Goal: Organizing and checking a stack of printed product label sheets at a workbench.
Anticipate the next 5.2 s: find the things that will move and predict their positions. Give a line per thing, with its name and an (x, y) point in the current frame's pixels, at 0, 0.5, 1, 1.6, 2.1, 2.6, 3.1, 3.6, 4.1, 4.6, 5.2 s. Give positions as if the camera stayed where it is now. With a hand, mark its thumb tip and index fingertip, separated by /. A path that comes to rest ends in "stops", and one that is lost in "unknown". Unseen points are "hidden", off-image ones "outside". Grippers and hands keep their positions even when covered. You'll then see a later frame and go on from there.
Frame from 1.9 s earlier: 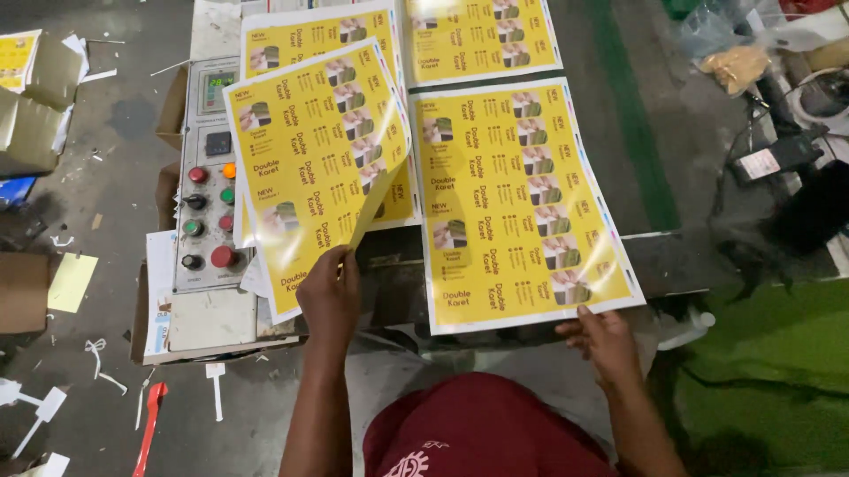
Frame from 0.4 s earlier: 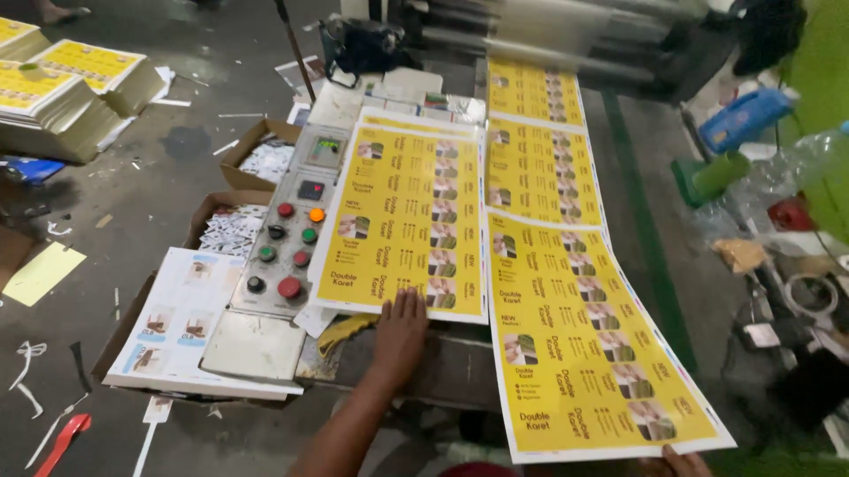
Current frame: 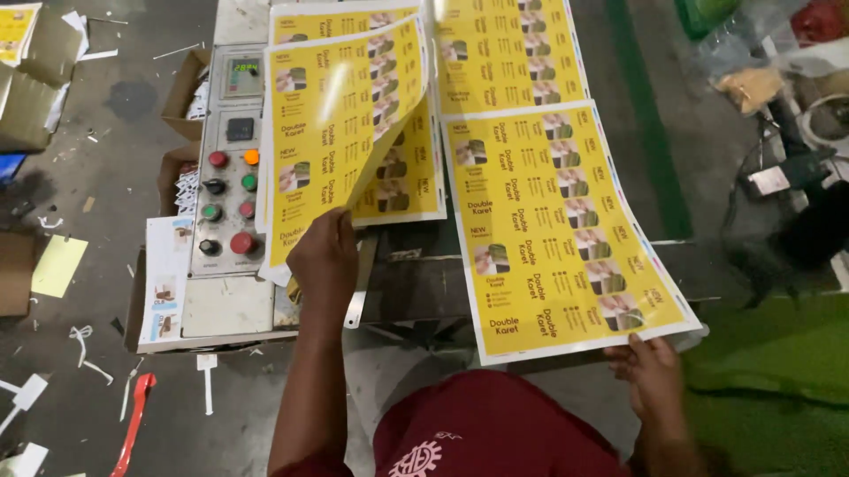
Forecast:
yellow label sheet: (557, 225) (566, 171) (589, 4) (589, 4) (589, 4) (589, 4) (589, 4) (589, 4) hidden hidden hidden
yellow label sheet: (338, 139) (379, 139) (496, 171) (598, 192) (643, 197) (665, 167) outside stops
yellow label sheet: (405, 179) (405, 179) (405, 179) (405, 179) (380, 109) (386, 124) (419, 156) (508, 194) (588, 206) (588, 209) (565, 149)
yellow label sheet: hidden hidden hidden hidden outside outside outside outside (387, 106) (404, 107) (387, 137)
left hand: (347, 220)/(343, 214) (384, 235)/(380, 233) (491, 281)/(494, 271) (414, 232)/(382, 192) (375, 205)/(371, 199) (382, 224)/(381, 225) (446, 262)/(451, 251) (457, 238)/(450, 211) (398, 235)/(391, 211) (394, 212)/(391, 204) (408, 231)/(406, 228)
right hand: (635, 338)/(630, 327) (601, 280)/(598, 273) (519, 295)/(516, 273) (610, 302)/(602, 295) (621, 328)/(611, 322) (596, 303)/(589, 302) (576, 289)/(572, 273) (580, 283)/(571, 280) (643, 319)/(634, 312) (635, 327)/(624, 324) (610, 265)/(609, 258)

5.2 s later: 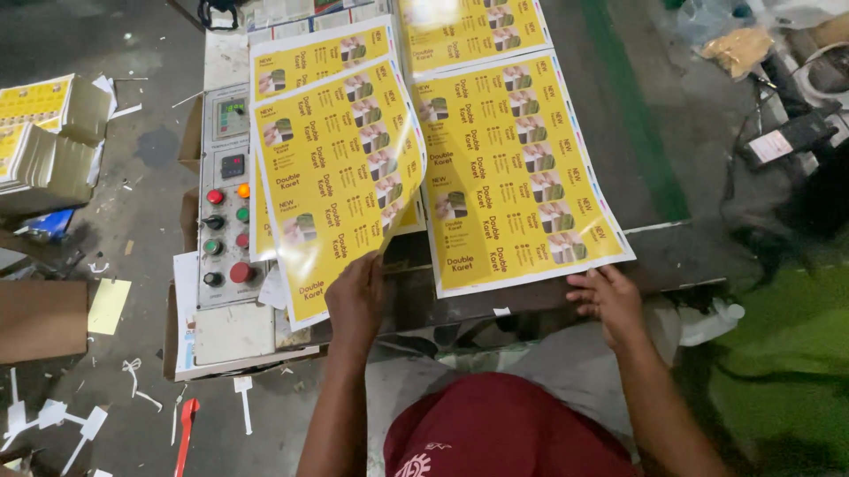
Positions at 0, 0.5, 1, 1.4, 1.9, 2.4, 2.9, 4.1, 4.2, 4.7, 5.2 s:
yellow label sheet: (515, 172) (482, 65) (482, 65) (482, 65) (482, 65) (482, 65) (482, 65) hidden hidden hidden hidden
yellow label sheet: (338, 183) (427, 235) (529, 232) (547, 236) (527, 211) (471, 42) stops
yellow label sheet: (318, 60) (318, 60) (318, 60) (331, 157) (335, 175) (377, 215) (474, 235) (527, 226) (528, 206) (514, 172) (439, 34)
yellow label sheet: hidden hidden hidden (320, 75) (320, 75) (320, 75) (320, 75) (328, 191) (329, 189) (327, 194) (330, 212)
left hand: (381, 261)/(381, 257) (501, 329)/(498, 305) (396, 257)/(362, 225) (351, 247)/(347, 245) (369, 261)/(365, 261) (445, 301)/(446, 292) (424, 268)/(421, 243) (366, 262)/(363, 256) (363, 259)/(362, 255) (348, 267)/(350, 262) (384, 286)/(390, 269)
right hand: (592, 275)/(593, 267) (523, 307)/(516, 305) (626, 319)/(617, 316) (636, 343)/(630, 337) (600, 315)/(595, 317) (560, 311)/(557, 296) (580, 312)/(574, 311) (593, 327)/(584, 326) (586, 307)/(581, 307) (573, 260)/(571, 258) (540, 246)/(539, 234)

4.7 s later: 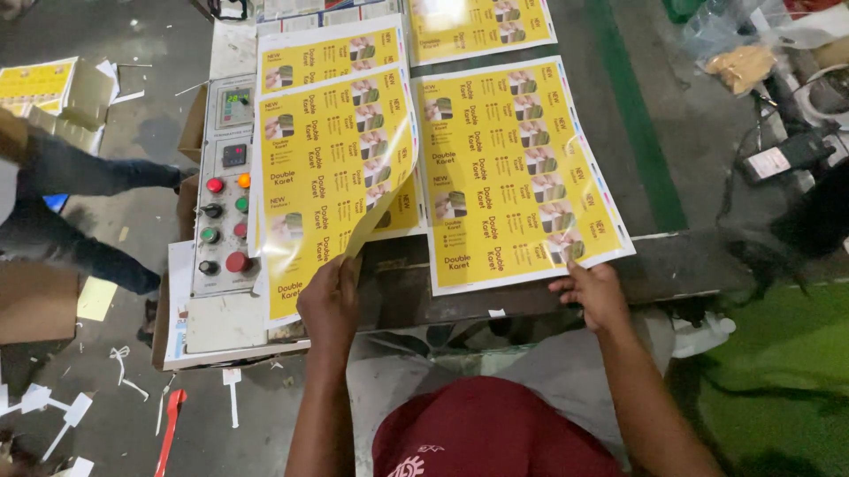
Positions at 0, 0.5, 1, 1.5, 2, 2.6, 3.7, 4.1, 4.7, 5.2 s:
yellow label sheet: (517, 172) (449, 30) (449, 30) (449, 30) (449, 30) (449, 30) hidden hidden hidden hidden
yellow label sheet: (332, 186) (333, 203) (446, 230) (530, 223) (512, 197) (477, 67) (477, 67) (477, 67) (477, 67) hidden
yellow label sheet: (329, 56) (329, 56) (329, 56) (296, 159) (306, 160) (343, 180) (536, 224) (508, 199) (476, 57) (476, 57)
yellow label sheet: hidden hidden hidden hidden (376, 222) (376, 222) (323, 150) (323, 161) (357, 196) (457, 223)
left hand: (347, 262)/(349, 256) (382, 283)/(389, 265) (420, 277)/(410, 248) (365, 251)/(365, 230) (324, 236)/(329, 234) (423, 290)/(427, 277) (340, 242)/(340, 234) (353, 248)/(352, 246) (441, 292)/(445, 281) (419, 271)/(415, 250)
right hand: (570, 263)/(568, 261) (539, 248)/(537, 236) (556, 293)/(549, 284) (630, 313)/(632, 301) (596, 291)/(600, 284) (514, 307)/(508, 290) (634, 336)/(628, 328) (590, 316)/(588, 313) (515, 312)/(511, 296) (568, 306)/(563, 300)

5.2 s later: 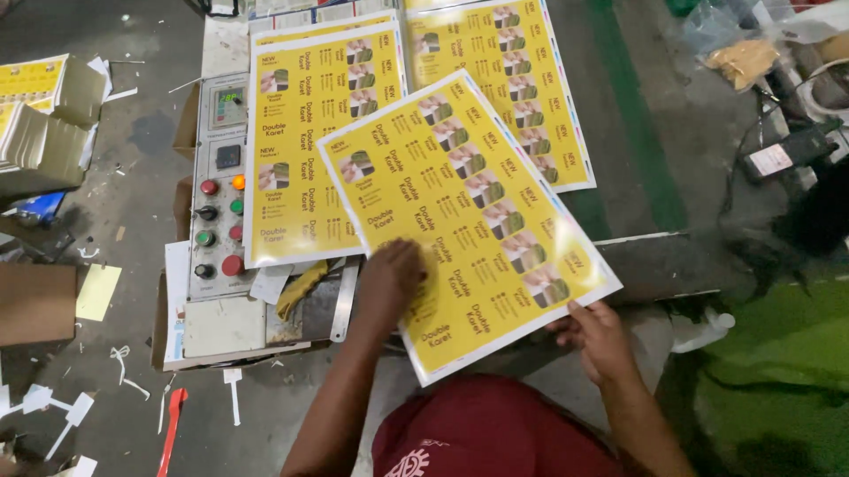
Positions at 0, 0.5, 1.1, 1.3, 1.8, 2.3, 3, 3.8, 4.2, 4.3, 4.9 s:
yellow label sheet: (464, 225) (556, 231) (520, 213) (519, 194) (485, 63) (485, 63) (485, 63) (485, 63) (485, 63) (485, 63) hidden
yellow label sheet: (316, 133) (331, 155) (326, 155) (325, 152) (385, 204) (505, 218) (553, 232) (504, 169) (478, 63) stops
yellow label sheet: hidden hidden (384, 218) (384, 218) (384, 218) (384, 218) (336, 160) (323, 162) (394, 220) (416, 224) (545, 226)
left hand: (424, 271)/(419, 250) (367, 257)/(364, 245) (336, 239)/(335, 235) (323, 227)/(325, 225) (450, 293)/(457, 274) (405, 268)/(396, 241) (347, 243)/(341, 242) (334, 244)/(337, 237) (481, 310)/(484, 297) (495, 324)/(494, 304) (370, 265)/(363, 239)
right hand: (573, 305)/(568, 299) (648, 336)/(641, 325) (598, 321)/(593, 318) (590, 290)/(588, 284) (504, 310)/(499, 292) (591, 307)/(587, 299) (629, 343)/(620, 339) (587, 288)/(587, 276) (496, 320)/(490, 309) (503, 312)/(496, 303) (635, 326)/(627, 318)

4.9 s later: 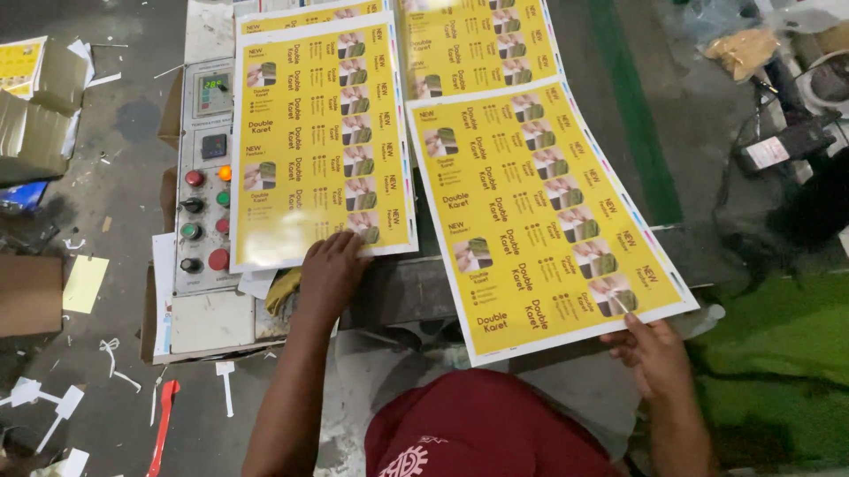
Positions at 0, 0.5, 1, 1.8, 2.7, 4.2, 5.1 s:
yellow label sheet: (544, 219) (544, 224) (513, 177) (495, 95) (495, 95) (495, 95) hidden
yellow label sheet: (322, 143) (318, 139) (316, 144) (412, 213) (544, 235) (483, 66) (483, 66)
yellow label sheet: hidden (380, 214) (380, 214) (380, 214) (311, 153) (422, 218) (544, 227)
yellow label sheet: hidden hidden hidden hidden (384, 213) (384, 213) (311, 135)
left hand: (366, 256)/(359, 230) (328, 230)/(324, 232) (316, 220)/(314, 218) (486, 312)/(480, 283) (329, 234)/(327, 230) (451, 296)/(451, 279) (324, 216)/(323, 213)
right hand: (632, 320)/(624, 312) (627, 336)/(620, 329) (574, 278)/(571, 275) (517, 299)/(507, 291) (643, 337)/(636, 327) (528, 296)/(521, 296) (632, 332)/(626, 328)

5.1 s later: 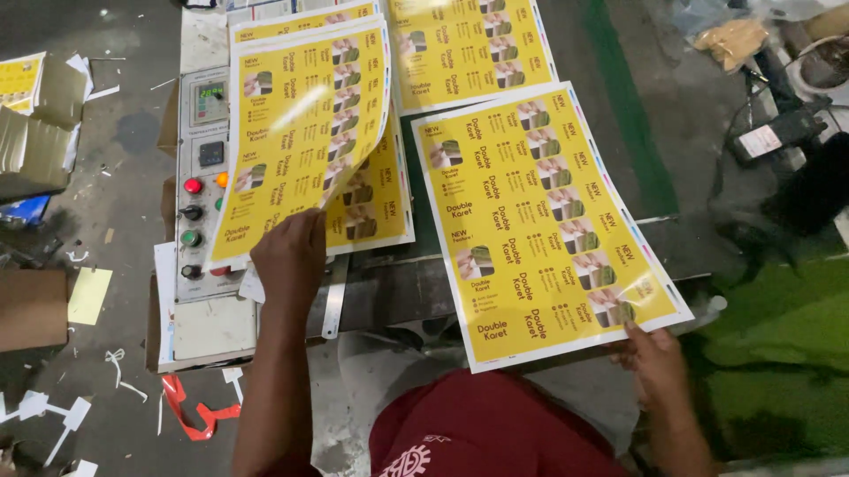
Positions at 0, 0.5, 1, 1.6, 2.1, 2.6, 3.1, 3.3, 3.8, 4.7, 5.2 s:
yellow label sheet: (541, 225) (503, 175) (449, 31) (449, 31) (449, 31) (449, 31) (449, 31) (449, 31) hidden hidden hidden
yellow label sheet: (305, 139) (313, 171) (367, 208) (478, 216) (534, 222) (509, 194) (491, 127) stops
yellow label sheet: (371, 205) (371, 205) (371, 205) (371, 205) (310, 138) (317, 163) (349, 186) (385, 213) (473, 218) (519, 213) (497, 158)
yellow label sheet: hidden hidden hidden hidden (382, 227) (382, 227) (382, 227) (382, 227) (382, 227) (303, 141) (290, 144)
left hand: (321, 220)/(320, 217) (360, 247)/(355, 249) (441, 303)/(446, 293) (385, 254)/(374, 232) (344, 229)/(344, 230) (354, 237)/(349, 242) (411, 275)/(408, 270) (477, 303)/(473, 300) (398, 260)/(395, 247) (329, 220)/(317, 227) (300, 222)/(302, 216)
right hand: (632, 327)/(625, 323) (569, 267)/(567, 264) (512, 305)/(507, 289) (586, 294)/(581, 293) (629, 322)/(622, 316) (583, 288)/(581, 292) (556, 287)/(552, 273) (501, 304)/(495, 296) (590, 292)/(585, 290) (606, 315)/(598, 317) (582, 269)/(584, 257)

